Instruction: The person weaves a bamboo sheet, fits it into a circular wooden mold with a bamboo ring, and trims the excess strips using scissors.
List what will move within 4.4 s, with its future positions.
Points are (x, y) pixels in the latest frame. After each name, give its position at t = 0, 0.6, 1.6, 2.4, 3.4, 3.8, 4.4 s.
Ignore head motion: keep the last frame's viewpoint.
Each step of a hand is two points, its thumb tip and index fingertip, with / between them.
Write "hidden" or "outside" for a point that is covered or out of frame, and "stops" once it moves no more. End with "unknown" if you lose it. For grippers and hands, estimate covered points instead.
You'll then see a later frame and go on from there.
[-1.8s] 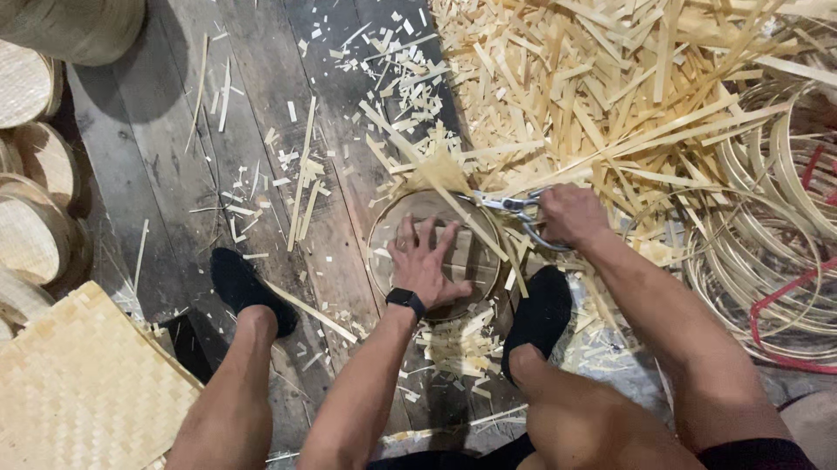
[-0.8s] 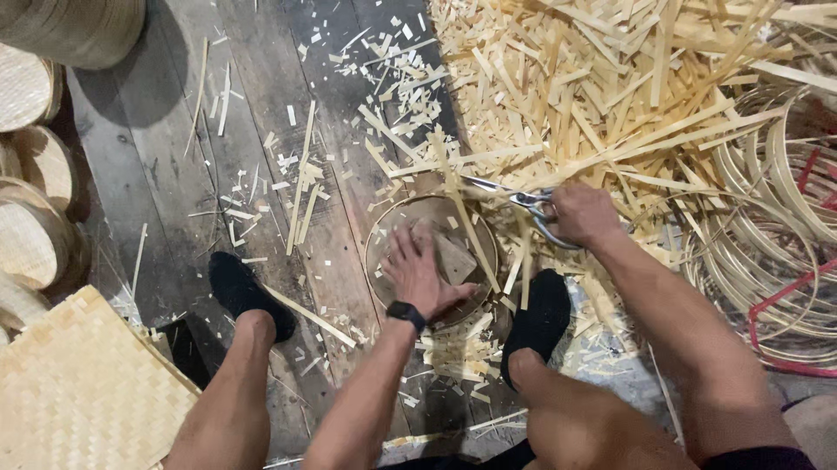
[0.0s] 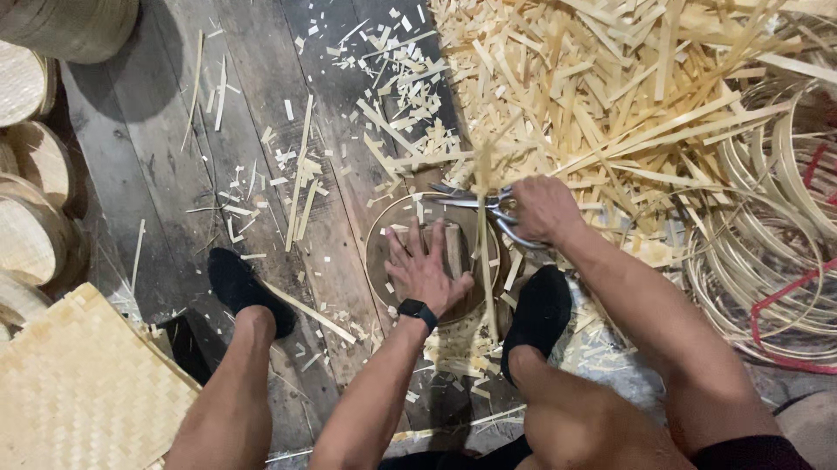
metal scissors: (497, 206) (563, 180) (591, 181) stops
round wooden mold: (433, 257) (435, 254) (447, 261) (448, 271) (443, 245) (473, 254) (470, 225)
round woven bamboo tray: (433, 258) (433, 257) (445, 263) (447, 274) (435, 258) (457, 247) (456, 213)
left hand: (468, 283)/(439, 222) (426, 238)/(380, 234) (441, 187)/(432, 181) (387, 254)/(379, 256) (411, 289)/(398, 274) (414, 298)/(422, 252) (430, 236)/(420, 203)
right hand: (512, 216)/(525, 204) (580, 227)/(610, 182) (525, 226)/(522, 234) (505, 261)/(513, 262) (479, 255)/(504, 208) (455, 275)/(505, 188) (442, 258)/(480, 189)

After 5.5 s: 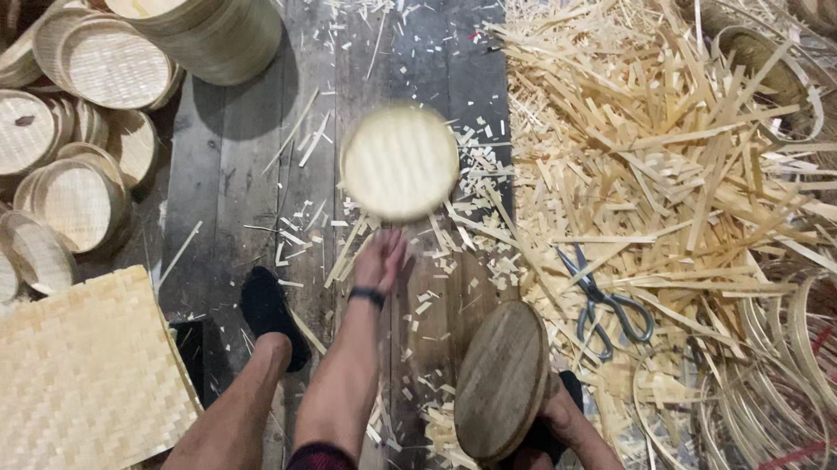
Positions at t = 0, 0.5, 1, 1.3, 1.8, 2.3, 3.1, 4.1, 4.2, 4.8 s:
round wooden mold: (502, 380) (482, 287) (452, 283) (452, 283) (452, 283) hidden hidden hidden hidden hidden
round woven bamboo tray: (399, 162) (373, 31) (373, 31) (373, 31) hidden hidden hidden hidden hidden hidden
square woven bamboo sheet: (81, 372) (81, 372) (37, 400) (30, 425) (252, 259) (458, 293) (449, 291) (472, 309) stops
left hand: (377, 236)/(380, 232) (244, 307)/(200, 269) (170, 344)/(126, 332) (125, 327)/(85, 300) (282, 314)/(289, 282) (399, 291)/(385, 278) (385, 297)/(372, 300) (395, 276)/(359, 252) (419, 287)/(397, 262) (452, 296)/(479, 298)
right hand: (527, 403)/(518, 366) (557, 326)/(523, 316) (500, 361)/(490, 360) (509, 354)/(499, 355) (534, 328)/(518, 335) (515, 304)/(519, 299) (512, 300)/(526, 300) outside outside outside/(753, 331)

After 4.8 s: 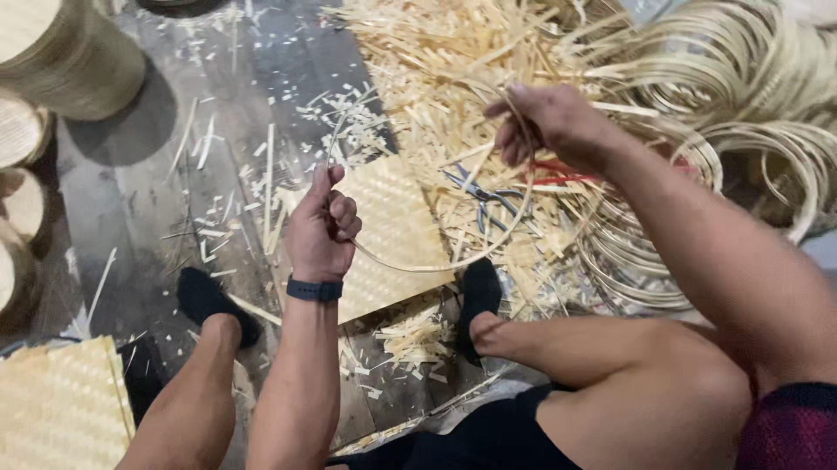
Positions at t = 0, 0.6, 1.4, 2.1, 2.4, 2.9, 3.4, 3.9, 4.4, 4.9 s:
thin bamboo ring: (438, 176) (356, 149) (387, 206) (399, 245) (397, 240) (386, 216) (377, 178) (423, 299) (444, 288) (351, 196)
left hand: (317, 172)/(339, 173) (271, 189)/(286, 185) (285, 208)/(301, 225) (317, 207)/(325, 229) (315, 203)/(315, 230) (297, 228)/(311, 246) (319, 235)/(338, 226) (336, 209)/(365, 255) (340, 202)/(366, 252) (264, 216)/(290, 214)
right hand: (510, 89)/(487, 115) (801, 165)/(796, 162) (466, 136)/(459, 171) (446, 164)/(466, 191) (444, 169)/(465, 195) (462, 154)/(473, 187) (461, 169)/(459, 182) (363, 249)/(384, 228) (373, 248)/(391, 233) (432, 146)/(422, 166)

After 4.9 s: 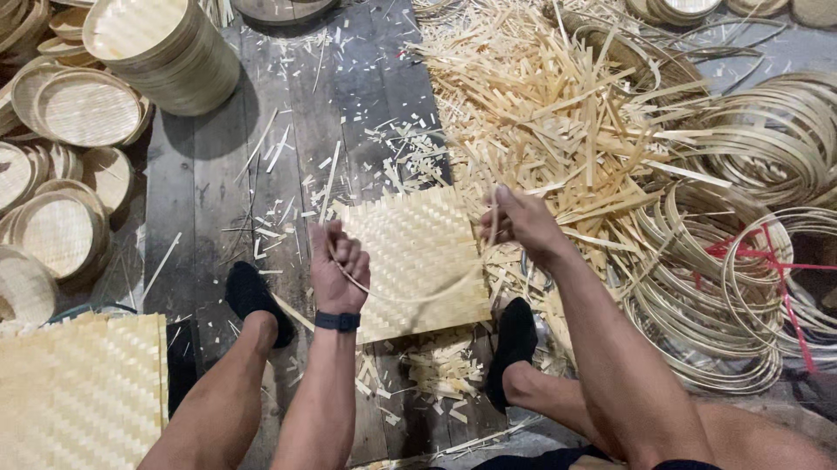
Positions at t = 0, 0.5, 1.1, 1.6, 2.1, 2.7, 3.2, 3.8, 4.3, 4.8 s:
thin bamboo ring: (411, 219) (424, 256) (403, 240) (403, 261) (405, 265) (416, 271) (412, 274) (423, 278) (418, 270) (413, 276)
left hand: (325, 225)/(349, 227) (341, 222)/(352, 239) (320, 234)/(334, 233) (345, 273)/(338, 268) (347, 275)/(339, 272) (359, 278)/(350, 273) (358, 280)/(349, 276) (406, 211)/(407, 209) (406, 202)/(405, 207) (404, 206)/(401, 213)
right hand: (500, 185)/(484, 201) (499, 205)/(477, 221) (471, 230)/(474, 222) (454, 242)/(455, 229) (458, 245)/(462, 240) (469, 249)/(473, 245) (469, 252)/(473, 248) (406, 335)/(403, 290) (397, 311)/(398, 287) (418, 204)/(422, 210)

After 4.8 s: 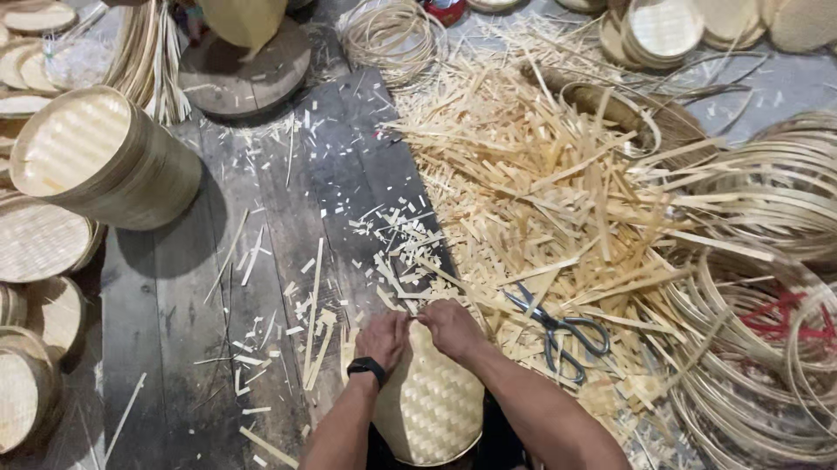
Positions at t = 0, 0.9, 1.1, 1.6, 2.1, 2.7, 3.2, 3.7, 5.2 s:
metal scissors: (553, 326) (553, 326) (553, 326) (553, 326) (553, 326) (553, 326) (553, 326) (531, 334) (510, 390)
round wooden mold: hidden hidden hidden hidden hidden hidden (426, 364) (413, 399) (427, 385)
square woven bamboo sheet: (425, 385) (429, 378) (430, 380) (425, 398) (419, 395) (423, 385) (426, 367) (414, 406) (428, 390)
thin bamboo ring: (425, 389) (428, 380) (430, 382) (425, 400) (419, 395) (423, 385) (427, 373) (414, 406) (428, 392)
left hand: (404, 316)/(402, 321) (398, 314)/(401, 322) (389, 312)/(380, 297) (358, 352)/(363, 366) (360, 364)/(344, 363) (353, 387)/(355, 392) (318, 370)/(351, 359) (427, 379)/(366, 393) (461, 390)/(414, 349)
right hand: (419, 316)/(424, 320) (449, 312)/(460, 319) (394, 325)/(397, 306) (364, 345)/(400, 349) (498, 341)/(514, 331) (499, 386)/(503, 368) (510, 324)/(492, 327) (555, 375)/(564, 343) (523, 402)/(530, 405)

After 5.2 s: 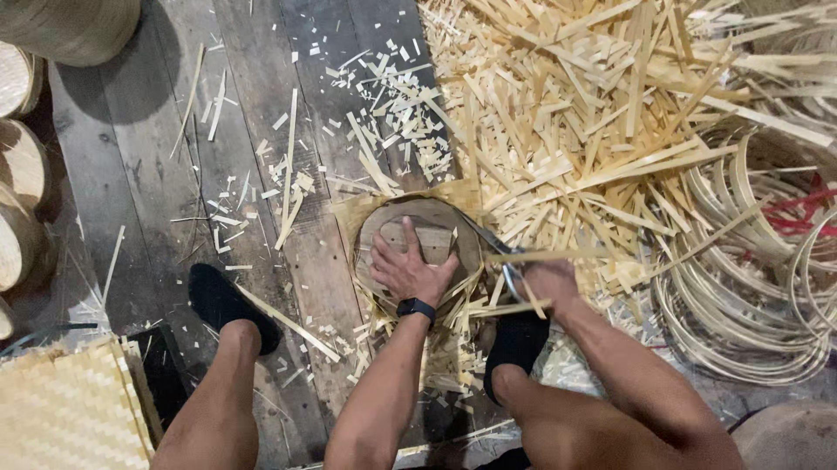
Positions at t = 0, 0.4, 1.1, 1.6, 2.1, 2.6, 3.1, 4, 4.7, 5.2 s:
metal scissors: (507, 258) (503, 232) (467, 218) (473, 223) (476, 226) (483, 235) (479, 234) (482, 237) (475, 233) (462, 228)
round wooden mold: (418, 253) (417, 261) (420, 264) (419, 267) (415, 275) (413, 280) (408, 280) stops
square woven bamboo sheet: (418, 258) (417, 262) (420, 264) (419, 267) (415, 275) (413, 280) (408, 280) stops
thin bamboo ring: (418, 260) (417, 265) (420, 266) (419, 269) (415, 276) (413, 282) (408, 281) stops
left hand: (454, 260)/(406, 216) (454, 271)/(416, 220) (445, 299)/(436, 236) (459, 276)/(400, 231) (449, 301)/(419, 235) (434, 315)/(424, 245) (450, 294)/(404, 239) (432, 308)/(412, 244) (443, 299)/(404, 241) (429, 315)/(421, 251)
right hand: (518, 273)/(525, 275) (516, 245)/(533, 243) (494, 223)/(502, 214) (508, 230)/(508, 226) (499, 236)/(510, 240) (502, 245)/(514, 245) (505, 245)/(515, 248) (491, 243)/(500, 233) (487, 234)/(494, 228) (479, 235)/(488, 231)

